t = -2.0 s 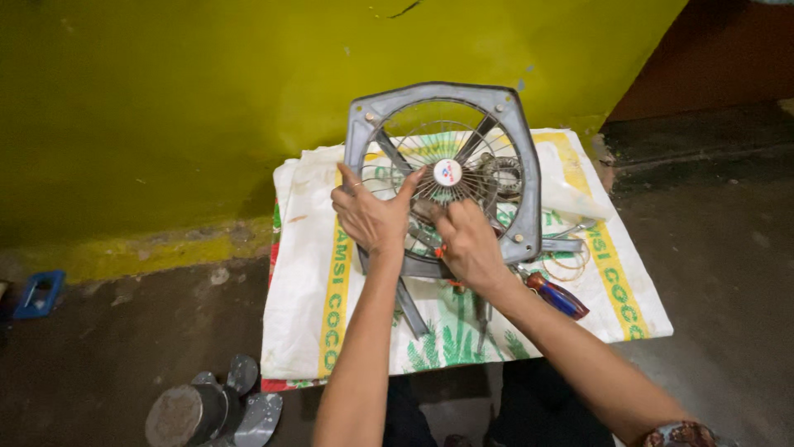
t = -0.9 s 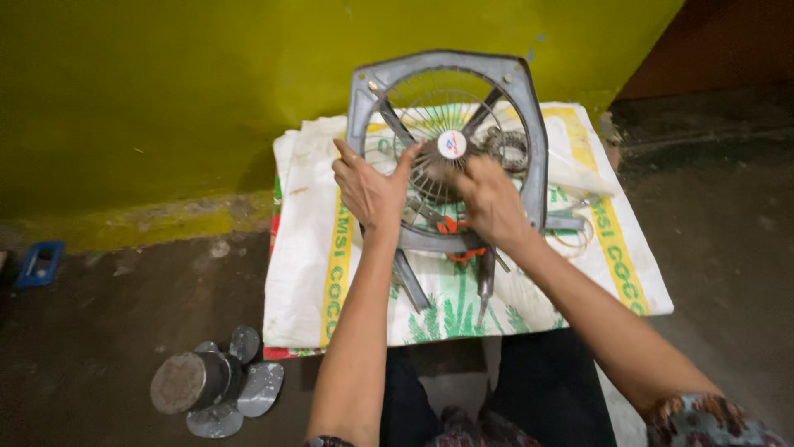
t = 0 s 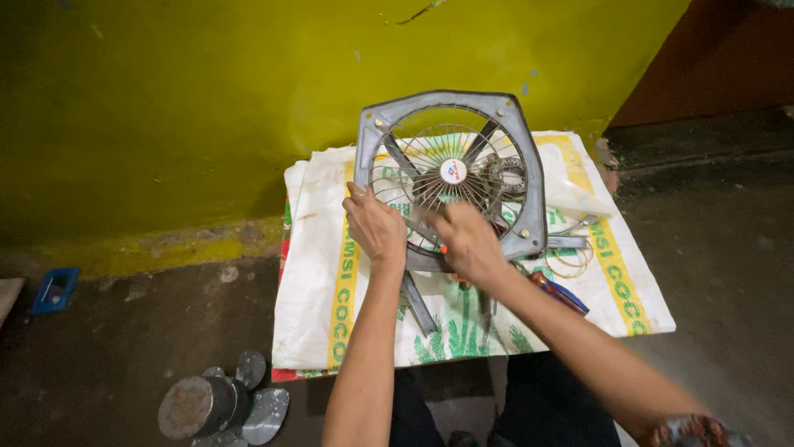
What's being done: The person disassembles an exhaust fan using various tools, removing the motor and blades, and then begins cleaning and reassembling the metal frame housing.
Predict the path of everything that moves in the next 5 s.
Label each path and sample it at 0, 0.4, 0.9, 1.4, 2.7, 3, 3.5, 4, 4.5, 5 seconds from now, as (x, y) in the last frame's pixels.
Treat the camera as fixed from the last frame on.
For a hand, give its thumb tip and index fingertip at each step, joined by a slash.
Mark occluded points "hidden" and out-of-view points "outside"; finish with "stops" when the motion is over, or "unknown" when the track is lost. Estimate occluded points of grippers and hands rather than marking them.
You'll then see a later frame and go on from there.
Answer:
small piece of sandpaper: (424, 217) (419, 192) (410, 193) (409, 169) (404, 167) (418, 148) (451, 167) (455, 200) (424, 229) (426, 241)
right hand: (449, 235)/(421, 214) (436, 216)/(420, 189) (430, 225)/(406, 190) (415, 202)/(405, 169) (427, 185)/(400, 166) (438, 171)/(411, 144) (474, 183)/(447, 162) (483, 233)/(465, 208) (453, 255)/(423, 227) (452, 266)/(426, 239)

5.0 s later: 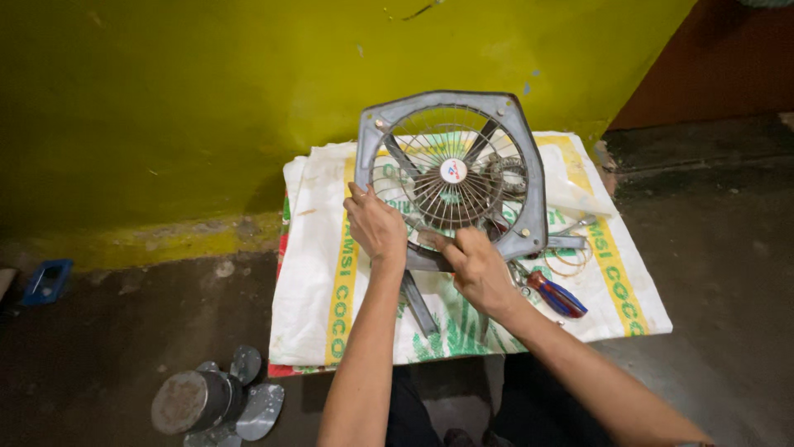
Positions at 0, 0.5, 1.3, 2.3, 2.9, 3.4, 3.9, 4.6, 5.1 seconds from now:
small piece of sandpaper: (429, 237) (434, 236) (441, 255) (445, 238) (439, 230) (436, 228) (430, 243) (428, 252) (434, 259)
right hand: (455, 262)/(429, 235) (457, 257)/(430, 234) (454, 284)/(437, 256) (438, 246)/(438, 234) (460, 251)/(437, 230) (449, 260)/(444, 248) (447, 275)/(448, 261) (455, 278)/(432, 244) (454, 294)/(435, 248)

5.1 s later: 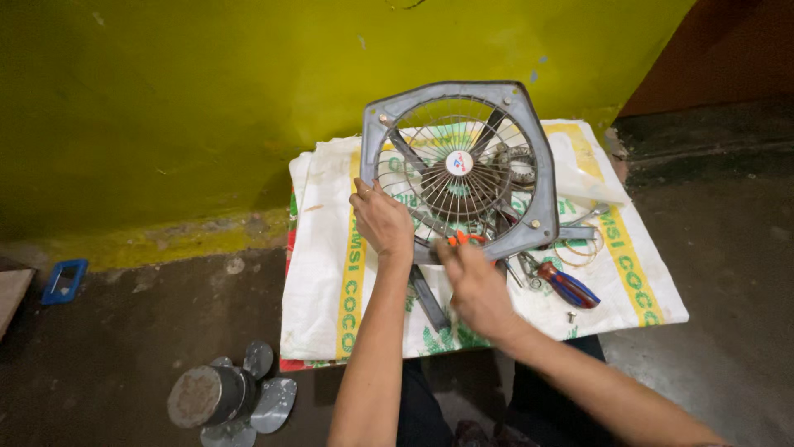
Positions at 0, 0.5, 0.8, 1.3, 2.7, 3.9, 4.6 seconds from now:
gray metal fan frame with wire grille: (458, 171) (455, 171) (458, 172) (456, 172) (450, 171) (442, 153) (426, 136)
small piece of sandpaper: (438, 248) (448, 251) (451, 231) (468, 219) hidden hidden hidden
left hand: (377, 183)/(353, 179) (373, 183)/(351, 179) (374, 185)/(353, 180) (375, 185)/(354, 181) (362, 190)/(348, 185) (474, 130)/(399, 94) (430, 105)/(439, 69)
right hand: (459, 283)/(439, 238) (467, 293)/(447, 244) (463, 278)/(454, 228) (472, 257)/(465, 215) (549, 189)/(544, 180) (469, 182)/(474, 150) (519, 212)/(525, 203)

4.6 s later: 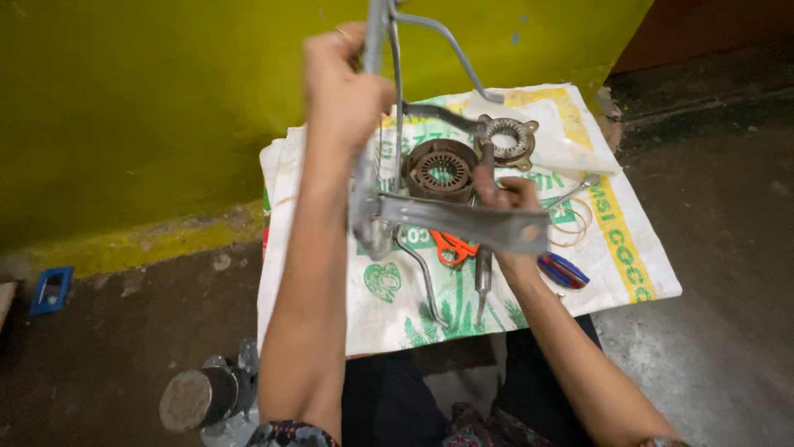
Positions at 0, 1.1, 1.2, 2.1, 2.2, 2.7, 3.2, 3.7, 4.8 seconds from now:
gray metal fan frame with wire grille: (387, 124) (358, 132) (379, 146) (419, 185) (415, 185) (408, 190) (416, 191) (411, 206) (403, 209)
T-handle socket wrench: (561, 199) (561, 199) (561, 199) (561, 199) (561, 199) (561, 199) (561, 199) (561, 199) (536, 219)
left hand: (383, 92)/(389, 50) (271, 177)/(237, 107) (305, 197)/(273, 142) (361, 238)/(340, 201) (359, 237)/(338, 200) (358, 236)/(337, 201) (362, 239)/(345, 202) (434, 227)/(400, 205) (495, 220)/(478, 182)
right hand: (495, 196)/(501, 187) (496, 207)/(504, 190) (508, 211)/(517, 194) (477, 228)/(500, 213) (476, 238)/(499, 222) (459, 221)/(476, 202) (504, 207)/(499, 198) (492, 198)/(491, 189) (508, 229)/(533, 228)

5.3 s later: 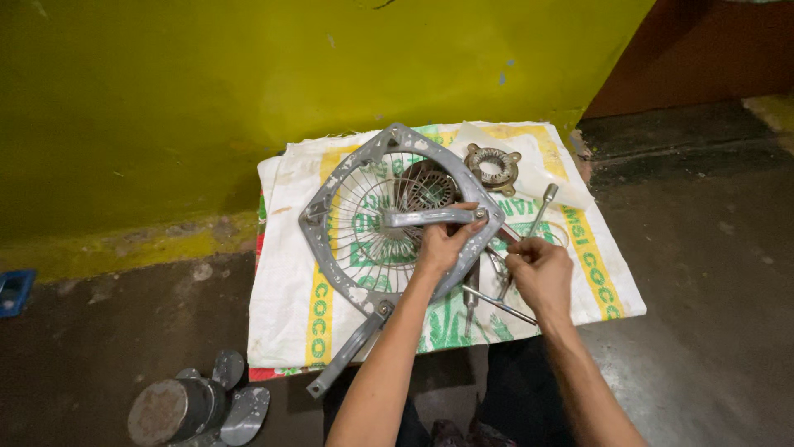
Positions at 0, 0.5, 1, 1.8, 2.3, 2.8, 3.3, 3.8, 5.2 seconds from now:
T-handle socket wrench: (522, 252) (547, 221) (502, 150) (457, 144) (470, 160) (461, 173) (451, 165) (436, 157) (444, 139)
left hand: (481, 225)/(475, 207) (474, 240)/(460, 215) (479, 191)/(488, 181) (480, 196)/(485, 181) (491, 207)/(486, 194) (476, 223)/(475, 206) (475, 200)/(487, 186) (477, 202)/(486, 193) (486, 186)/(481, 175)
right hand: (514, 259)/(513, 250) (534, 189)/(512, 206) (482, 170)/(480, 158) (464, 176)/(468, 162) (487, 185)/(486, 179) (470, 196)/(484, 188) (474, 190)/(479, 178) (496, 207)/(450, 152) (458, 104)/(472, 93)

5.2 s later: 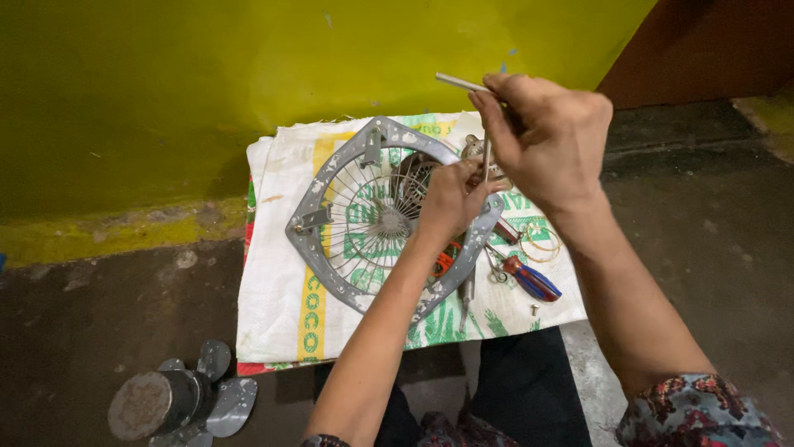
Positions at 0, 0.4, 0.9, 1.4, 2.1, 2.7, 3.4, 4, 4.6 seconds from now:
T-handle socket wrench: (486, 139) (473, 136) (487, 142) (467, 142) (486, 139) (486, 150) (479, 140) (488, 141) (496, 146)
left hand: (495, 181)/(490, 170) (490, 180)/(484, 172) (501, 183)/(491, 172) (481, 181)/(484, 170) (489, 180)/(484, 174) (494, 179)/(490, 172) (486, 172)/(487, 166) (493, 175)/(490, 168) (461, 210)/(460, 198)
right hand: (476, 94)/(491, 81) (476, 130)/(489, 83) (482, 107)/(527, 114) (474, 211)/(456, 95) (465, 134)/(500, 114) (464, 125)/(484, 105) (481, 124)/(482, 64) (477, 95)/(506, 98) (502, 144)/(559, 29)

